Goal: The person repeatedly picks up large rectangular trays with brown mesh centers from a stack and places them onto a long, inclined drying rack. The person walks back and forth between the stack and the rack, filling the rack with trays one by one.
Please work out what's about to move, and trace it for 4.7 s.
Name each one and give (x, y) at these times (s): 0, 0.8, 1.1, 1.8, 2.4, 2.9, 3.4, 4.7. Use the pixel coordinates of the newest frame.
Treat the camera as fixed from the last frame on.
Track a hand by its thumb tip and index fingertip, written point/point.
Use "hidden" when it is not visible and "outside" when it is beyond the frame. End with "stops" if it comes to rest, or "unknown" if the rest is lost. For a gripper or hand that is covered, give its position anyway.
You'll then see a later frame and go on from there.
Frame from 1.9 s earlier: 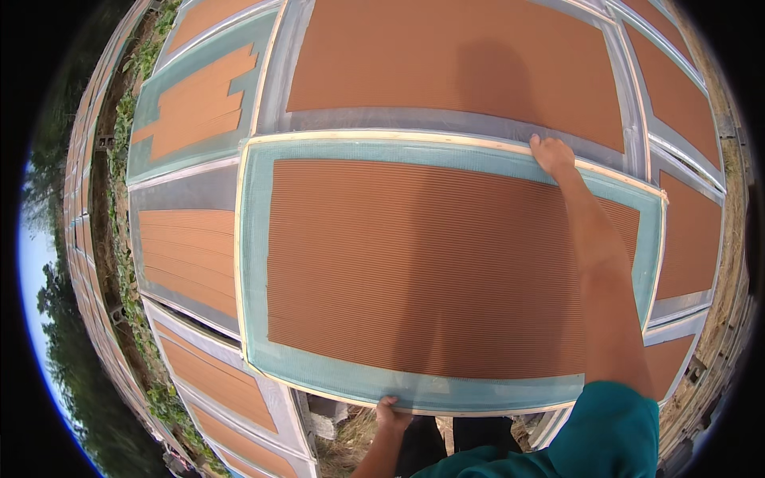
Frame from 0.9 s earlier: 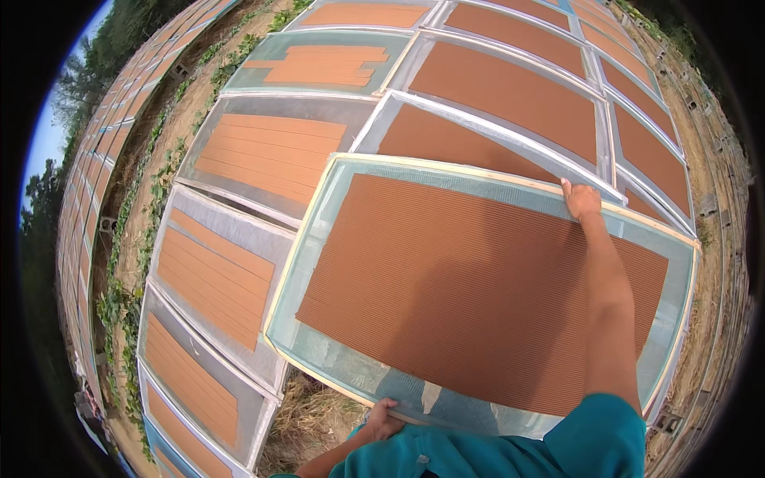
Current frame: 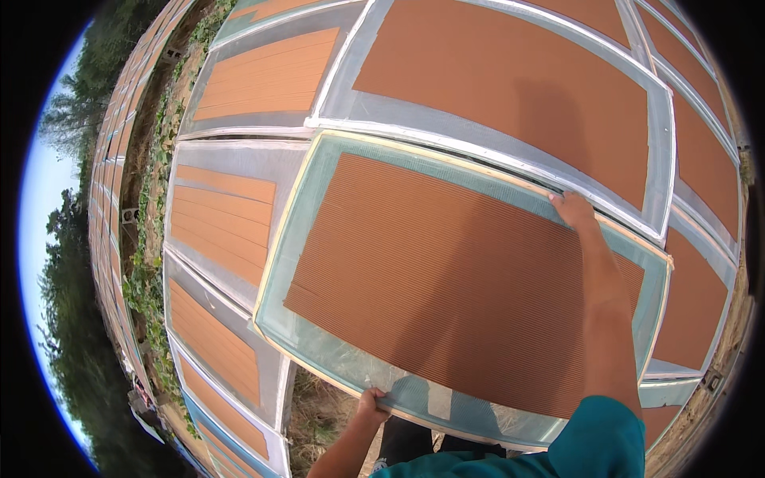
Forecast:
green mesh tray with pale yellow frame and brown center: (460, 283) (478, 269) (478, 269) hidden hidden hidden hidden hidden
left hand: (382, 393)/(382, 392) (382, 376)/(385, 373) (323, 384)/(324, 382) outside outside outside outside outside
right hand: (553, 196)/(567, 196) (527, 445)/(530, 444) outside outside (324, 476)/(325, 471) outside outside outside

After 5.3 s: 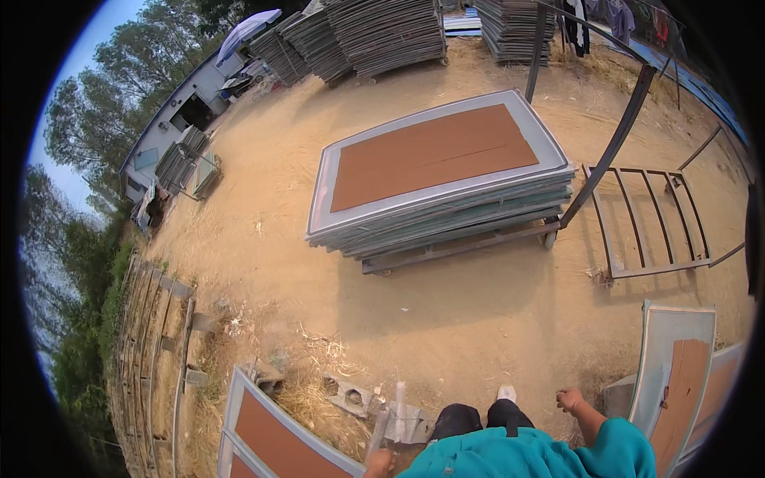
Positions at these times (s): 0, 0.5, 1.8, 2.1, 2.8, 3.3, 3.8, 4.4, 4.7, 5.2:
gray-framed mesh tray with brown center: (430, 155) (430, 155) (416, 155) (415, 159) (401, 157) (363, 141) (357, 168) (406, 334) (449, 463) outside
left hand: (390, 455)/(392, 459) (388, 358)/(384, 355) (395, 233)/(400, 238) (398, 235)/(401, 239) (401, 248)/(408, 250) (384, 244)/(391, 238) (422, 248)/(423, 247) (525, 340)/(518, 335) (565, 411)/(549, 405) outside
right hand: (559, 396)/(554, 398) (523, 286)/(524, 289) (430, 116)/(438, 121) (432, 117)/(440, 121) (421, 99)/(435, 103) (385, 60)/(396, 63) (340, 76)/(348, 77) (249, 201)/(252, 197) (216, 360)/(221, 348) outside

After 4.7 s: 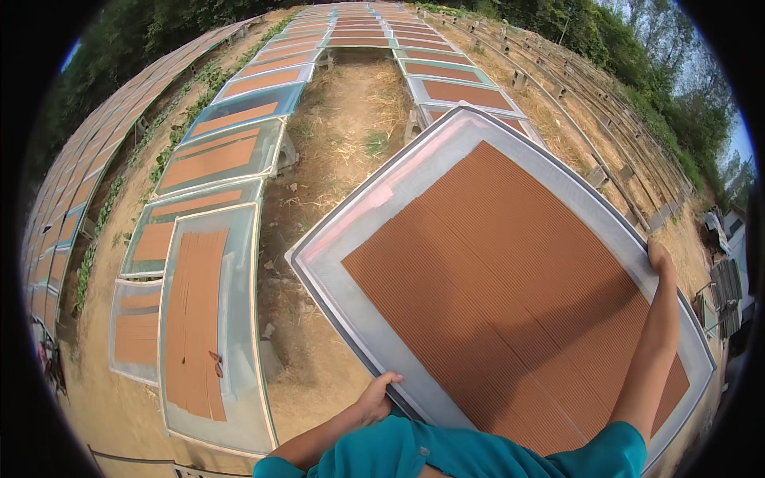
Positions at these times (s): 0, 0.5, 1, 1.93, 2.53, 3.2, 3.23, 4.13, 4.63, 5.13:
gray-framed mesh tray with brown center: (514, 299) (457, 164) (387, 115) (384, 60) (380, 41) (373, 32) (371, 32) (360, 48) stops
left hand: (400, 375)/(407, 372) (355, 259)/(365, 262) (318, 173)/(323, 178) (342, 87)/(347, 93) (350, 58)/(353, 62) (350, 46)/(352, 50) (349, 46)/(351, 50) (345, 51)/(345, 55) (343, 54)/(343, 58) (345, 58)/(345, 61)
right hand: (653, 240)/(651, 248) (535, 92)/(542, 101) (448, 66)/(457, 72) (433, 32)/(439, 37) (422, 21)/(427, 25) (395, 15)/(398, 17) (393, 16)/(396, 19) (369, 44)/(371, 47) stops

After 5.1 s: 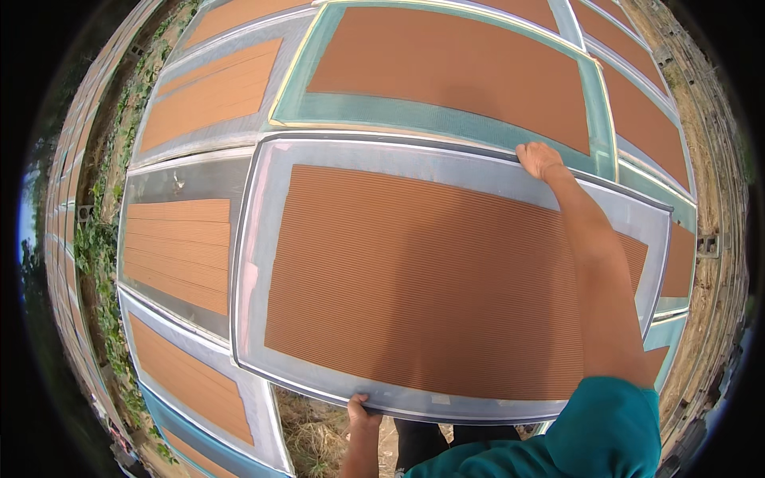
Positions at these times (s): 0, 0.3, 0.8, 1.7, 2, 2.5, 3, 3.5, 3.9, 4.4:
gray-framed mesh tray with brown center: (448, 284) (449, 356) (434, 440) (410, 456) (410, 449) (412, 471) outside outside outside outside
left hand: (366, 399)/(369, 387) (367, 458)/(374, 447) (378, 473)/(386, 461) outside outside outside outside outside outside outside
right hand: (523, 147)/(529, 160) (529, 184)/(533, 194) (609, 296)/(608, 282) (472, 386)/(483, 379) (466, 379)/(476, 373) (465, 416)/(488, 398) outside outside outside outside

